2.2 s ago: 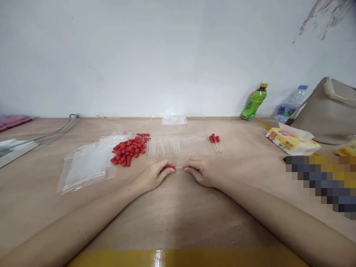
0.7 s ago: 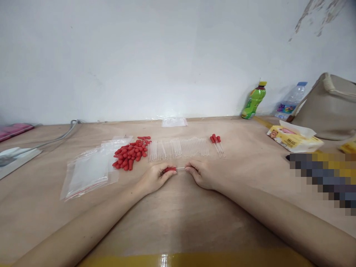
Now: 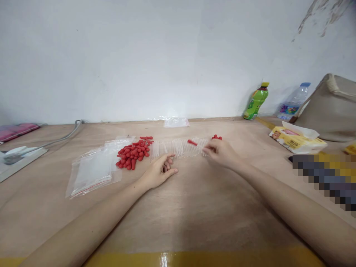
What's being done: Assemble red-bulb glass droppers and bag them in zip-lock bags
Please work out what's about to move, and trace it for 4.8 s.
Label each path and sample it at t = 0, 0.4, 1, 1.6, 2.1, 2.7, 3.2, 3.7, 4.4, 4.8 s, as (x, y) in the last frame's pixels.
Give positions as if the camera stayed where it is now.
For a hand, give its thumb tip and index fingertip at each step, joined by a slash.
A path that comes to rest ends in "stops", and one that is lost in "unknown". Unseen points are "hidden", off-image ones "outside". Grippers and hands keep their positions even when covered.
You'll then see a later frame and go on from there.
glass dropper with red bulb: (197, 145) (221, 143) (220, 142) (222, 143) stops
red rubber bulb: hidden hidden hidden hidden hidden (173, 158) (176, 163) (176, 163) (175, 165) (175, 167)
clear glass dropper tube: hidden hidden hidden hidden (190, 158) (193, 156) (189, 163) (186, 163) (185, 164) (186, 166)
left hand: (177, 169)/(177, 157) (177, 169)/(178, 165) (177, 169)/(178, 166) (158, 151)/(157, 152) (149, 147)/(148, 147) (167, 159)/(170, 150) (178, 164)/(178, 164) (179, 166)/(181, 163) (179, 168)/(180, 164) (180, 170)/(181, 168)
right hand: (205, 150)/(205, 154) (222, 144)/(227, 149) (217, 142)/(220, 145) (209, 145)/(211, 149) (197, 162)/(195, 161) (201, 159)/(197, 159) (196, 164)/(191, 162) (193, 165)/(188, 164) (192, 166)/(188, 164) (193, 167)/(192, 170)

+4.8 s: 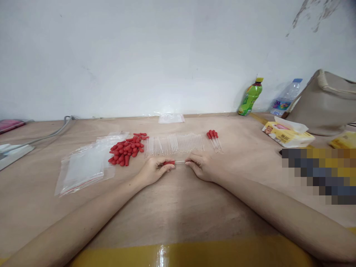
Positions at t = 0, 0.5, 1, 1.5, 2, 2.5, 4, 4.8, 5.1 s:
red rubber bulb: (170, 162) (169, 161) (206, 130) (206, 135) stops
clear glass dropper tube: (180, 162) (179, 161) (212, 138) hidden hidden hidden (210, 145) stops
red rubber bulb: hidden hidden hidden hidden hidden hidden (169, 158) (171, 165) (169, 164)
clear glass dropper tube: hidden hidden hidden hidden hidden (192, 146) (181, 158) (180, 165) (180, 164)
left hand: (174, 165)/(175, 163) (174, 165)/(175, 162) (173, 164)/(175, 158) (174, 164)/(175, 160) (168, 155)/(169, 154) (142, 132)/(145, 132) (170, 161)/(170, 158) (173, 167)/(175, 167) (173, 167)/(174, 165)
right hand: (187, 162)/(186, 165) (183, 163)/(184, 167) (209, 136)/(215, 143) (205, 138)/(210, 144) (205, 145)/(204, 142) (195, 150)/(196, 151) (189, 160)/(185, 161) (187, 164)/(184, 167) (187, 163)/(184, 164)

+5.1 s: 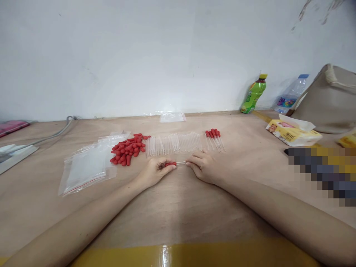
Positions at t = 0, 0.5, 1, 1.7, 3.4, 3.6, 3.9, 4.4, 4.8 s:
red rubber bulb: (171, 163) (170, 164) (170, 165) (211, 131) hidden hidden hidden hidden hidden
clear glass dropper tube: (182, 163) (181, 163) (181, 164) (216, 138) hidden hidden hidden hidden hidden
red rubber bulb: hidden hidden hidden hidden (145, 127) (151, 140) (165, 155) (170, 160) (170, 161)
clear glass dropper tube: hidden hidden hidden hidden (188, 153) (185, 153) (186, 153) (182, 160) (181, 161)
left hand: (175, 167)/(176, 164) (176, 166)/(177, 164) (176, 167)/(177, 165) (174, 167)/(175, 161) (153, 129)/(150, 132) (158, 140)/(156, 142) (168, 159)/(170, 154) (172, 164)/(169, 163) (173, 163)/(175, 161)
right hand: (189, 162)/(186, 164) (189, 163)/(187, 165) (184, 165)/(186, 168) (210, 135)/(213, 141) (195, 155)/(191, 155) (196, 157)/(187, 152) (195, 157)/(188, 153) (189, 162)/(184, 160) (188, 163)/(183, 162)

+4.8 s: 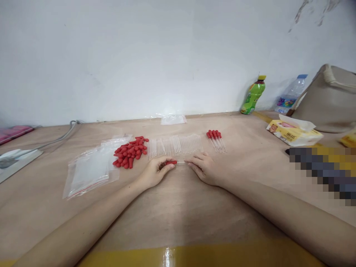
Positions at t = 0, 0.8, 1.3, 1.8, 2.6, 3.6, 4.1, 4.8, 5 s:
red rubber bulb: (172, 162) (173, 167) (172, 161) (172, 164) (180, 151) (213, 131) hidden hidden hidden
clear glass dropper tube: (182, 162) (184, 166) (183, 161) (183, 163) (190, 153) (218, 139) hidden hidden hidden
left hand: (175, 165)/(177, 163) (177, 169)/(178, 168) (176, 165)/(176, 162) (177, 167)/(178, 165) (175, 165)/(174, 155) (175, 165)/(175, 164) (175, 164)/(175, 164) (141, 135)/(144, 135) (141, 136)/(143, 138)
right hand: (190, 164)/(185, 163) (189, 166)/(183, 166) (190, 162)/(187, 161) (188, 164)/(187, 167) (195, 152)/(197, 159) (215, 136)/(217, 138) (202, 144)/(204, 143) (193, 159)/(195, 160) (192, 159)/(194, 161)

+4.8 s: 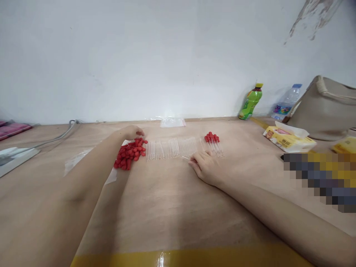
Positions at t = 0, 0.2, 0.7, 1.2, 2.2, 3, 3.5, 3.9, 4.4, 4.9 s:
red rubber bulb: hidden (139, 137) (156, 152) (170, 163) (173, 167) (171, 166) (171, 166) (194, 135) (209, 137) hidden
clear glass dropper tube: (187, 158) (187, 159) (187, 159) (181, 161) (181, 168) (182, 166) (181, 166) (202, 143) (214, 144) hidden
left hand: (140, 137)/(144, 137) (140, 138)/(142, 139) (155, 150)/(159, 145) (173, 165)/(170, 161) (175, 168)/(176, 168) (175, 169)/(177, 167) (176, 170)/(177, 167) (174, 169)/(174, 159) (175, 170)/(175, 164) (176, 171)/(176, 165)
right hand: (191, 162)/(193, 163) (190, 162)/(192, 164) (192, 162)/(192, 163) (189, 164)/(185, 164) (187, 169)/(183, 170) (188, 167)/(187, 169) (185, 167)/(186, 172) (203, 146)/(205, 151) (212, 142)/(216, 149) (205, 147)/(207, 150)

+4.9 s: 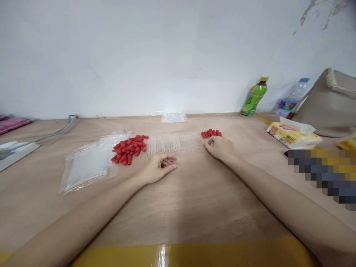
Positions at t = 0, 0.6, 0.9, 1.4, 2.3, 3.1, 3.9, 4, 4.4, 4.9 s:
red rubber bulb: hidden (146, 138) (147, 134) (142, 122) (170, 157) (173, 162) (172, 162) (172, 163) (171, 163) (208, 123)
clear glass dropper tube: hidden (201, 144) (201, 145) (200, 144) (182, 158) (182, 162) (182, 161) (182, 162) (181, 163) (214, 132)
left hand: (176, 166)/(177, 160) (148, 134)/(149, 134) (147, 138)/(148, 137) (148, 124)/(147, 124) (175, 160)/(171, 157) (176, 165)/(177, 164) (177, 165)/(176, 163) (177, 165)/(177, 163) (176, 166)/(177, 164) (173, 163)/(176, 153)
right hand: (206, 143)/(209, 146) (204, 148)/(208, 152) (206, 148)/(208, 151) (205, 147)/(206, 149) (190, 160)/(187, 160) (190, 162)/(186, 163) (187, 161)/(186, 165) (186, 162)/(187, 166) (185, 162)/(188, 169) (211, 134)/(215, 140)

